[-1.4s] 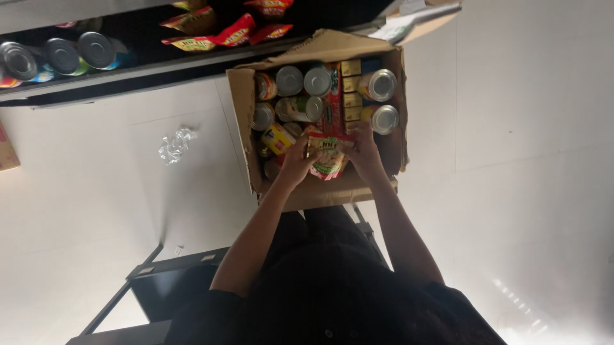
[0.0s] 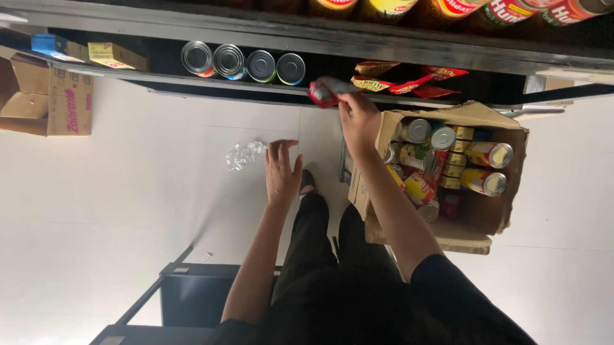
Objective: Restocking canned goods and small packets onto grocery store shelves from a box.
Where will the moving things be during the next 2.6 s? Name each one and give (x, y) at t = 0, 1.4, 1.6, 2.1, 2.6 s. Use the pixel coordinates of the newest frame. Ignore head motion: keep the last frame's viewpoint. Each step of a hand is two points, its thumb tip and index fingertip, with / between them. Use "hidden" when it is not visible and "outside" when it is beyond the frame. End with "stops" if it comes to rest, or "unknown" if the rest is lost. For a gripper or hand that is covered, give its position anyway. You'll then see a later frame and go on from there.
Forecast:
red sauce pouch with green and white label: (328, 92) outside outside hidden hidden
left hand: (299, 156)/(294, 141) (316, 169)/(316, 159) (341, 177)/(343, 167) (394, 213)/(398, 205) (400, 214)/(399, 203)
right hand: (342, 99)/(341, 97) (382, 102)/(383, 89) (397, 182)/(394, 173) (446, 208)/(452, 206) (453, 217)/(447, 212)

